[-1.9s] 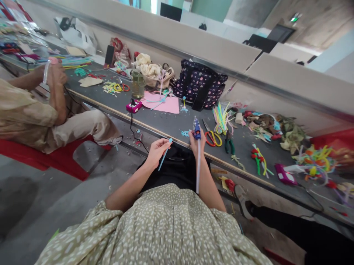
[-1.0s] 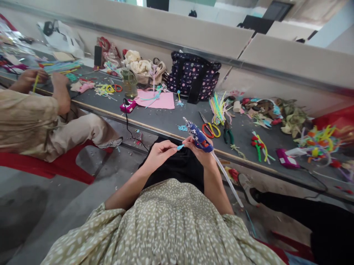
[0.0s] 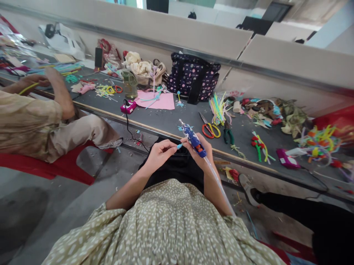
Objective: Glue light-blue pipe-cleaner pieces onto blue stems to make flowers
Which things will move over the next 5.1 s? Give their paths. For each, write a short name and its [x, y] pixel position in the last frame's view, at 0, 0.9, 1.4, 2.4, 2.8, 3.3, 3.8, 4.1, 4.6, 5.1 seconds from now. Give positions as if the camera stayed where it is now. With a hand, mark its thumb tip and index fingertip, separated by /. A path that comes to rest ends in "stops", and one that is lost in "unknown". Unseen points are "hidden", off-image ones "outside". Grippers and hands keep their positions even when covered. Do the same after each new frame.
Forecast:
blue hot glue gun: [194, 140] [189, 151] [189, 153] [190, 154] [190, 155] [190, 156] [190, 156] [189, 156] [192, 149] [195, 124]
light-blue pipe-cleaner flower stem: [177, 148] [166, 149] [167, 149] [168, 149] [169, 149] [169, 149] [169, 149] [169, 148] [159, 143] [159, 145]
left hand: [178, 148]/[179, 151] [172, 139]/[171, 138] [173, 140]/[171, 138] [174, 141]/[173, 140] [174, 141]/[174, 141] [174, 142]/[174, 141] [174, 142]/[174, 141] [174, 141]/[173, 141] [164, 135]/[163, 133] [163, 136]/[162, 135]
right hand: [185, 144]/[186, 142] [180, 158]/[182, 157] [180, 159]/[183, 160] [180, 160]/[183, 158] [180, 160]/[183, 159] [179, 161]/[183, 161] [179, 161]/[183, 162] [179, 161]/[183, 163] [182, 154]/[186, 155] [190, 129]/[191, 129]

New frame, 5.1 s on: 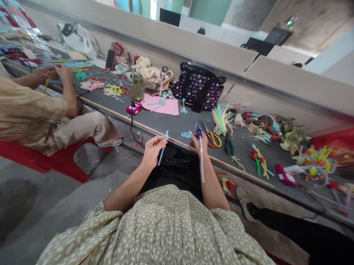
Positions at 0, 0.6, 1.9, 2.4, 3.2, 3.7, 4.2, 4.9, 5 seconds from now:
blue hot glue gun: [199, 132] [191, 130] [197, 131] [199, 134] [198, 140] [202, 141] stops
light-blue pipe-cleaner flower stem: [163, 149] [162, 148] [166, 150] [166, 150] [175, 153] [175, 155] [176, 154] [180, 153] [180, 153]
left hand: [168, 140]/[167, 139] [166, 140]/[165, 138] [171, 142]/[170, 141] [172, 142]/[171, 141] [179, 145]/[178, 145] [180, 146]/[179, 147] [181, 151]/[181, 154] [183, 152]/[182, 156] [183, 153]/[183, 155]
right hand: [193, 135]/[194, 136] [190, 135]/[191, 134] [193, 137]/[195, 136] [192, 137]/[194, 138] [185, 146]/[189, 147] [189, 146]/[193, 149] [191, 147]/[196, 150] stops

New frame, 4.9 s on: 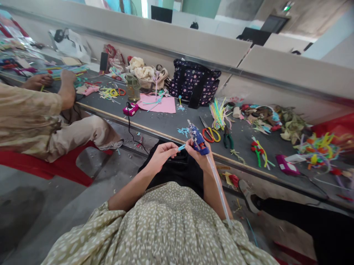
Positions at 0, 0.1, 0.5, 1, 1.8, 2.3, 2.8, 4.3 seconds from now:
blue hot glue gun: [198, 138] [198, 138] [197, 139] [206, 139] [196, 141] [200, 149] [191, 154] [191, 155]
light-blue pipe-cleaner flower stem: [177, 150] [177, 150] [177, 151] [176, 148] [175, 156] [171, 153] stops
left hand: [180, 149]/[180, 153] [180, 150]/[180, 152] [179, 150]/[180, 153] [179, 147]/[179, 150] [181, 148]/[181, 151] [175, 143]/[173, 147] stops
right hand: [186, 146]/[191, 147] [187, 146]/[191, 147] [187, 146]/[191, 147] [192, 142]/[197, 146] [182, 146]/[189, 147] [192, 154]/[189, 154] [182, 160]/[184, 165] [180, 161]/[186, 166]

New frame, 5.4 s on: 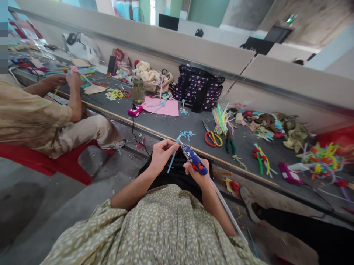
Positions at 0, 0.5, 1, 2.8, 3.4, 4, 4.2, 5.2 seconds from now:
blue hot glue gun: [194, 159] [193, 160] [193, 160] [193, 134] [197, 141] [201, 142] [208, 141] [204, 145]
light-blue pipe-cleaner flower stem: [174, 155] [174, 155] [174, 155] [166, 150] [175, 156] [177, 157] [173, 160] [184, 155]
small light-blue pipe-cleaner piece: hidden hidden hidden hidden [182, 147] [184, 147] [189, 147] [188, 152]
left hand: [179, 145]/[177, 149] [179, 145]/[177, 149] [179, 145]/[177, 149] [169, 140]/[168, 143] [180, 146]/[179, 148] [182, 149]/[181, 150] [182, 151]/[179, 153] [184, 158]/[182, 161]
right hand: [182, 163]/[188, 168] [182, 163]/[188, 169] [182, 163]/[188, 170] [189, 139]/[192, 138] [185, 149]/[190, 148] [188, 146]/[193, 149] [193, 145]/[199, 149] [191, 151]/[198, 151]

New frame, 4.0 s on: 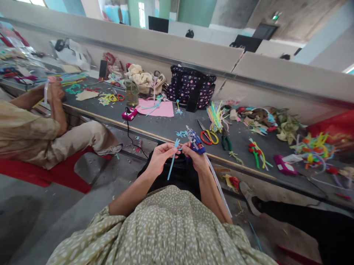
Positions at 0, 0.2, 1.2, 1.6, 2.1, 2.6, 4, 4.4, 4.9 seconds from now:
blue hot glue gun: [196, 141] [203, 140] [199, 144] [199, 145] [199, 145] [209, 145] [191, 159] stops
light-blue pipe-cleaner flower stem: [173, 158] [170, 162] [180, 156] [180, 156] [180, 156] [174, 160] [170, 156] stops
left hand: [177, 149]/[177, 151] [178, 152]/[175, 154] [180, 159]/[178, 162] [181, 159]/[179, 163] [180, 159]/[179, 163] [179, 153]/[177, 157] [174, 147]/[174, 150] stops
right hand: [183, 147]/[188, 149] [188, 146]/[194, 149] [187, 151]/[194, 151] [186, 152]/[193, 151] [187, 151]/[193, 151] [200, 150]/[199, 149] [181, 166]/[185, 167] stops

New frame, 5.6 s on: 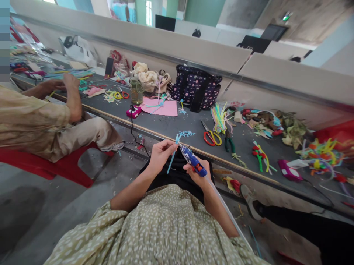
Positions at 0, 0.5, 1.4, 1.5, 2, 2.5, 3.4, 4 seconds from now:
blue hot glue gun: [193, 160] [204, 148] [188, 132] [187, 130] [198, 136] [197, 140] [200, 140] [201, 142]
light-blue pipe-cleaner flower stem: [173, 155] [169, 151] [164, 151] [164, 150] [170, 153] [174, 156] [173, 157] [172, 161]
left hand: [178, 146]/[177, 149] [173, 143]/[172, 145] [168, 140]/[167, 143] [168, 141]/[167, 143] [173, 143]/[173, 145] [177, 146]/[176, 147] [177, 146]/[176, 148] [182, 153]/[180, 157]
right hand: [183, 165]/[188, 168] [193, 150]/[197, 153] unknown

